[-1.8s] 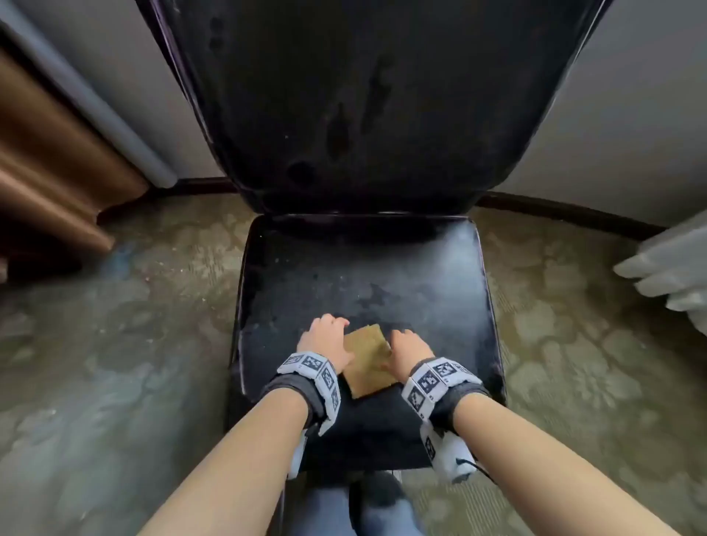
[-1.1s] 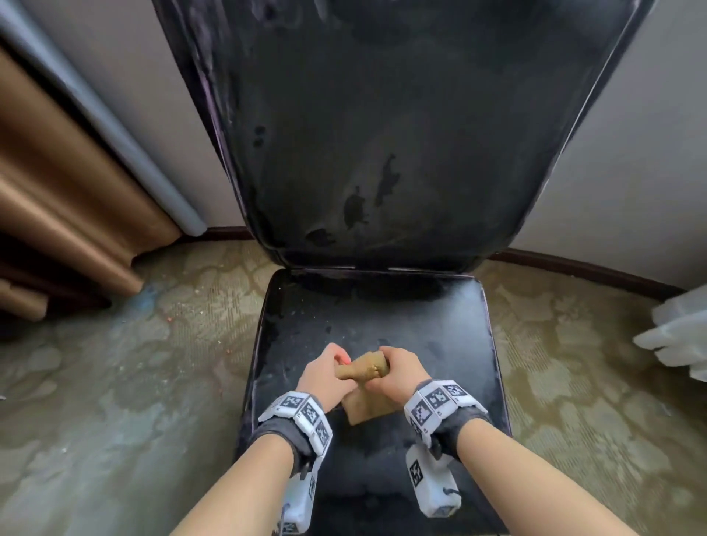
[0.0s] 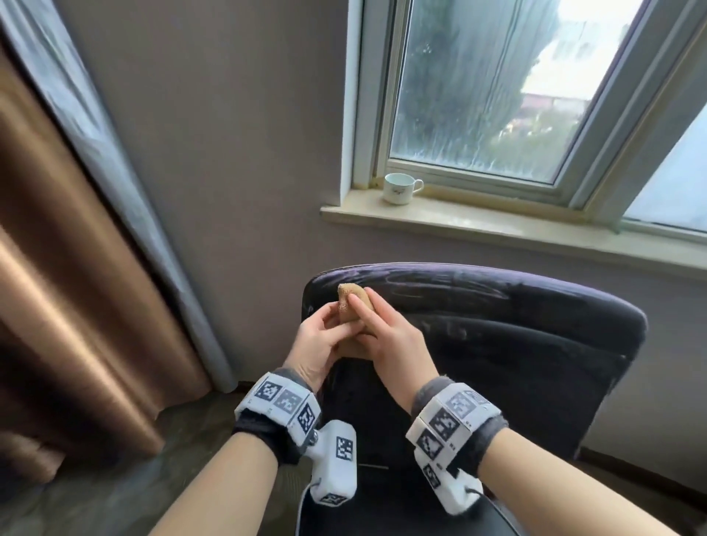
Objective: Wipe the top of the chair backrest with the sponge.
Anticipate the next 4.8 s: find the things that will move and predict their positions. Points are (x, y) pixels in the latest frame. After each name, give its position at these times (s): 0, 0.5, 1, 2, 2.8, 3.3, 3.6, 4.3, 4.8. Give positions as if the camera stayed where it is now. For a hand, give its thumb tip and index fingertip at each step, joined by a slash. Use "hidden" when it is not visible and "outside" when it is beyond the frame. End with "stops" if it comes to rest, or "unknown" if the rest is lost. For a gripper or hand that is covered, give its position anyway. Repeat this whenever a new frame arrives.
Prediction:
tan sponge cloth: (352, 309) (347, 276) (329, 276) (438, 278) (471, 290) (510, 297) (572, 312) (626, 314) (638, 353)
left hand: (361, 321)/(364, 305) (342, 318)/(307, 277) (340, 315)/(310, 280) (395, 322)/(394, 244) (445, 325)/(442, 251) (490, 334)/(492, 253) (488, 331)/(491, 252) (551, 341)/(573, 263) (552, 343)/(587, 278)
right hand: (364, 337)/(351, 298) (339, 303)/(330, 294) (333, 299)/(330, 295) (462, 292)/(444, 264) (493, 307)/(479, 276) (530, 310)/(515, 284) (591, 328)/(590, 294) (637, 328)/(650, 299) (646, 367)/(654, 345)

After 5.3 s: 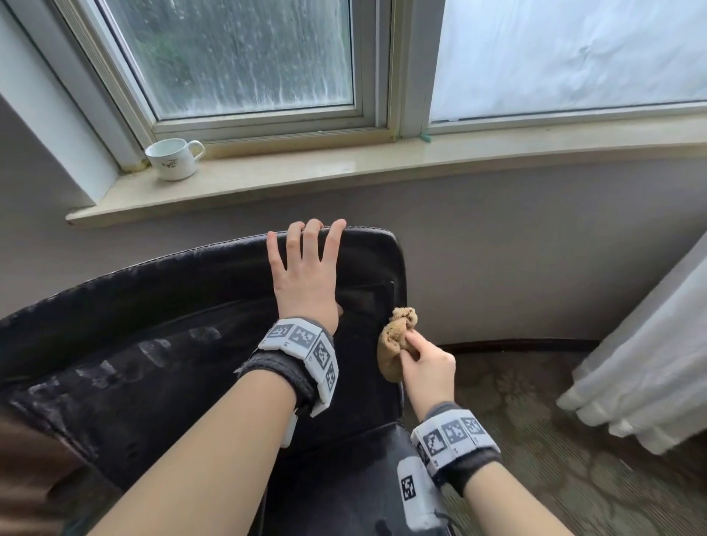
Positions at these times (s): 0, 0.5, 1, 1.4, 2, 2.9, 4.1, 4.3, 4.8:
tan sponge cloth: (395, 341) (386, 342) (389, 347) (387, 332) (452, 364) (392, 376) (408, 414) (388, 417) (389, 410)
left hand: (335, 300)/(339, 219) (334, 298)/(337, 216) (320, 313)/(351, 258) (316, 330)/(354, 278) (372, 326)/(407, 250) (352, 359)/(386, 312) (353, 350)/(387, 317) stops
right hand: (403, 348)/(400, 327) (389, 354)/(389, 328) (395, 361)/(393, 339) (397, 338)/(397, 312) (456, 371)/(461, 353) (399, 391)/(400, 367) (415, 423)/(414, 406) (394, 425)/(391, 406) (392, 413)/(389, 394)

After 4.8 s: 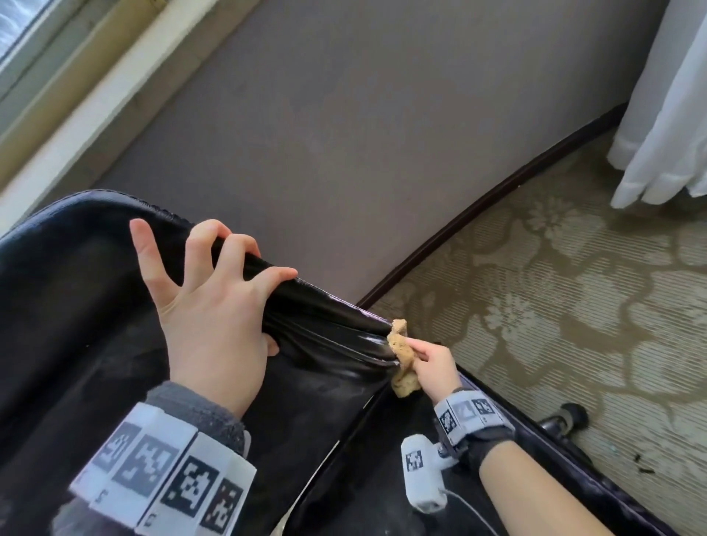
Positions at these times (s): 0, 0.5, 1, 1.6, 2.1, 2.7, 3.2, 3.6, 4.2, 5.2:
tan sponge cloth: (402, 357) (392, 349) (393, 353) (391, 358) (325, 309) (345, 314) (420, 316) (387, 340) (372, 369) (429, 371)
left hand: (260, 361)/(281, 288) (255, 355)/(281, 289) (253, 362)/(278, 291) (251, 363)/(275, 289) (251, 363)/(274, 290) (254, 363)/(275, 289) (249, 345)/(273, 286) (241, 344)/(265, 289) (244, 347)/(264, 293) (239, 340)/(265, 290)
right hand: (407, 357)/(393, 338) (404, 352)/(379, 341) (404, 358)/(380, 344) (403, 371)/(384, 351) (328, 301)/(316, 283) (351, 314)/(340, 292) (422, 310)/(420, 314) (388, 341)/(384, 340) (388, 393)/(367, 366) (440, 369)/(439, 362)

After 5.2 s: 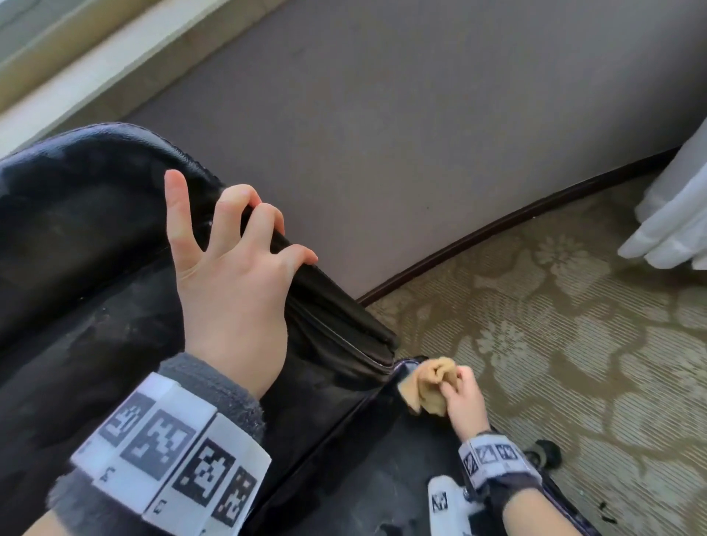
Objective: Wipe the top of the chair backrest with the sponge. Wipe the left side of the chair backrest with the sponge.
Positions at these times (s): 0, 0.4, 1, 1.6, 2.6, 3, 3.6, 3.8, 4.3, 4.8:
tan sponge cloth: (429, 386) (399, 358) (76, 418) outside outside outside outside outside outside outside
left hand: (255, 319)/(293, 271) (265, 316)/(294, 269) (131, 491)/(92, 393) outside outside outside outside outside outside outside
right hand: (440, 386)/(440, 379) (397, 366)/(392, 353) (104, 441)/(75, 405) outside outside outside outside outside outside outside

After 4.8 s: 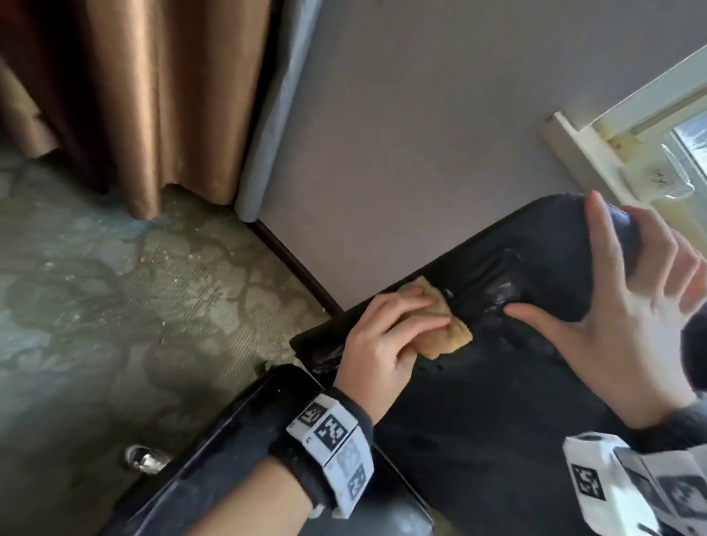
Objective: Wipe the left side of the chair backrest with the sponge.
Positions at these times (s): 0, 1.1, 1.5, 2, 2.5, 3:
tan sponge cloth: (435, 320) (525, 344) (422, 326) hidden hidden hidden
left hand: (409, 327)/(437, 315) (571, 373)/(561, 370) (422, 322)/(439, 331) unknown
right hand: (510, 300)/(592, 201) (593, 289)/(585, 210) (583, 290)/(583, 207) unknown

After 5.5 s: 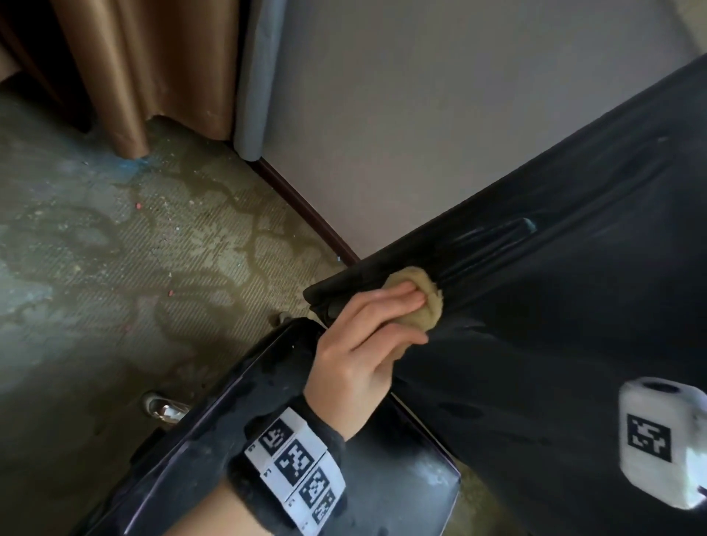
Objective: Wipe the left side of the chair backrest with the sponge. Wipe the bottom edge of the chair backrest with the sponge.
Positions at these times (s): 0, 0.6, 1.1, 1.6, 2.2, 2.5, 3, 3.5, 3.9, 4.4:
tan sponge cloth: hidden hidden hidden hidden (278, 437) (306, 444) (295, 415) (299, 379) (319, 350) (325, 348)

